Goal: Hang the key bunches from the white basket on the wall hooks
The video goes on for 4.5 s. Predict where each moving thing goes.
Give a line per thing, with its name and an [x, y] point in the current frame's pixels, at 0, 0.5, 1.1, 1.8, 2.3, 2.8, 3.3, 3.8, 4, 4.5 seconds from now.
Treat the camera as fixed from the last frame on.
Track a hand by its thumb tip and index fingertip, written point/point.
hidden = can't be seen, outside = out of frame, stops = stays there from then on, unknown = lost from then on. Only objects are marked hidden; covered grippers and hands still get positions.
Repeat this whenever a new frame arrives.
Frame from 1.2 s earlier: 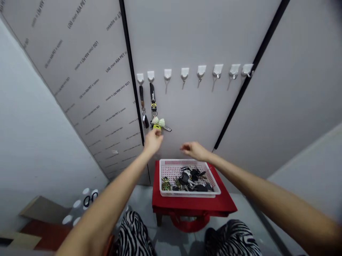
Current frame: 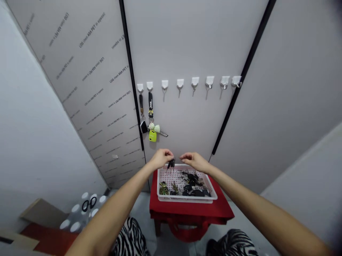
mixed keys with silver clip: hidden [185, 176] [184, 169] [166, 106] [164, 111] stops
bunch of black-headed long keys: [171, 163] [172, 177] stops
left hand: [173, 158]/[174, 160] [173, 171]/[175, 172] [173, 172]/[175, 170] [163, 108]/[164, 109] [164, 129]/[165, 126] [182, 187]/[184, 183] [182, 190]/[184, 184] [178, 185]/[180, 183] stops
right hand: [182, 162]/[179, 161] [183, 174]/[184, 174] [183, 164]/[184, 164] [163, 91]/[166, 93] [168, 112]/[169, 112] [198, 191]/[194, 188] [191, 175]/[189, 176] [206, 197]/[202, 193] [203, 193]/[200, 192] [201, 190]/[201, 191]

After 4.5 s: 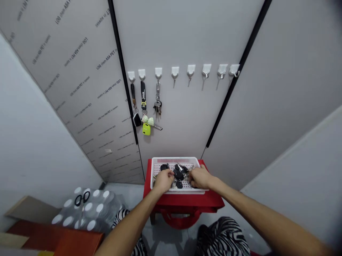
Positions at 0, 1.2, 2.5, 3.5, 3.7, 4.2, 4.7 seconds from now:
black keys with silver clip: [191, 178] [182, 160] [173, 102] stops
left hand: [172, 178]/[174, 175] [175, 155]/[178, 161] [168, 116]/[168, 109] [165, 169]/[168, 167] [166, 169]/[170, 167] [176, 168]/[179, 164] [173, 178]/[173, 180]
right hand: [194, 181]/[194, 182] [184, 149]/[182, 152] [175, 89]/[174, 89] [184, 167]/[182, 170] [185, 164]/[184, 167] [186, 163]/[184, 165] [183, 178]/[179, 175]

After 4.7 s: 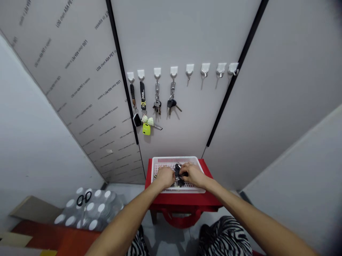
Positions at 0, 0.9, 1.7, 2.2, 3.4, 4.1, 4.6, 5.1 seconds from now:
small black key bunch on ring: [182, 175] [184, 119] [187, 95] stops
bunch of black-headed long keys: [166, 171] [166, 171] [166, 171] [168, 172] [198, 108] [202, 89] stops
left hand: [173, 177]/[173, 179] [182, 119]/[183, 112] [168, 139]/[171, 135] [164, 170]/[165, 171] [193, 119]/[195, 111] [186, 124]/[187, 117] [173, 174]/[176, 172] [176, 178]/[178, 175]
right hand: [183, 177]/[179, 174] [187, 108]/[187, 111] [185, 118]/[184, 116] [173, 172]/[169, 172] [203, 100]/[203, 103] [207, 93]/[206, 92] [186, 174]/[184, 172] [184, 170]/[184, 172]

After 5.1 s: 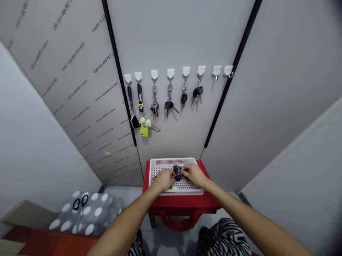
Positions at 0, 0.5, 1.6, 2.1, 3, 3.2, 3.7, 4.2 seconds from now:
black-headed key bunch: [178, 173] [189, 155] [210, 92] stops
black-headed key bunch: hidden [186, 171] [186, 171] [183, 171] [196, 149] [215, 121] [227, 84] [223, 89]
left hand: [174, 180]/[176, 177] [187, 159]/[189, 154] [186, 135]/[188, 130] [169, 170]/[172, 166] [189, 152]/[193, 146] [208, 129]/[212, 121] [217, 104]/[220, 94] [187, 127]/[188, 120]
right hand: [182, 172]/[182, 174] [192, 147]/[192, 149] unknown

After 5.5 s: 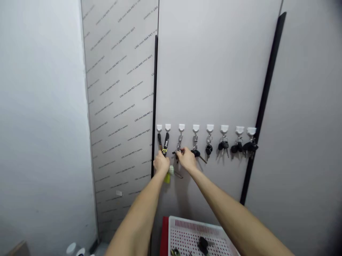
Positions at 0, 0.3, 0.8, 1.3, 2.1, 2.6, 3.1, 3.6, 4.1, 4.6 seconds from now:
black key fob with brown strap: [161, 147] [160, 136] [159, 130] [167, 162] [188, 241] [188, 241] [188, 241] [188, 241] [188, 241] hidden
neon green key fob with lanyard: [167, 164] [159, 158] [158, 144] [174, 162] [218, 238] stops
mixed keys with silver clip: [178, 151] [180, 151] [183, 138] [186, 174] outside stops
black keys with silver clip: [196, 151] [196, 151] [196, 151] [196, 151] [196, 151] [200, 125] [197, 151] [195, 140] [198, 119] [214, 236]
small black key bunch on ring: [209, 149] [209, 149] [209, 149] [209, 149] [208, 149] [210, 124] [202, 179] hidden hidden hidden
bunch of black-headed long keys: [223, 146] [223, 146] [223, 146] [223, 146] [223, 146] [223, 146] [223, 146] [223, 146] [235, 133] [222, 130]
left hand: [166, 158]/[161, 153] [160, 139]/[159, 142] [162, 127]/[159, 129] [176, 151]/[175, 150] [196, 155]/[192, 152] [198, 125]/[198, 130] [197, 148]/[193, 145] [195, 135]/[196, 138] [200, 116]/[201, 120] [219, 225]/[217, 232]
right hand: [180, 151]/[181, 150] [180, 148]/[182, 148] [187, 130]/[186, 136] [185, 168]/[184, 174] [210, 149]/[211, 147] [211, 122]/[207, 125] [206, 172]/[204, 175] [219, 183]/[217, 181] [237, 138]/[233, 141] [230, 128]/[228, 134]

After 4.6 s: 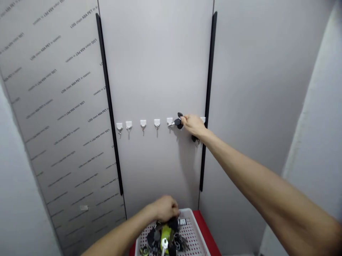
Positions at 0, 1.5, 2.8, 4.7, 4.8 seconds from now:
black-headed key bunch: [194, 138] [199, 116] hidden hidden hidden
left hand: [177, 211]/[176, 217] [175, 233]/[179, 224] [160, 225]/[164, 221] [154, 226]/[158, 223] [153, 227]/[157, 223]
right hand: [182, 119]/[183, 126] [199, 120]/[199, 124] [202, 132]/[204, 129] unknown

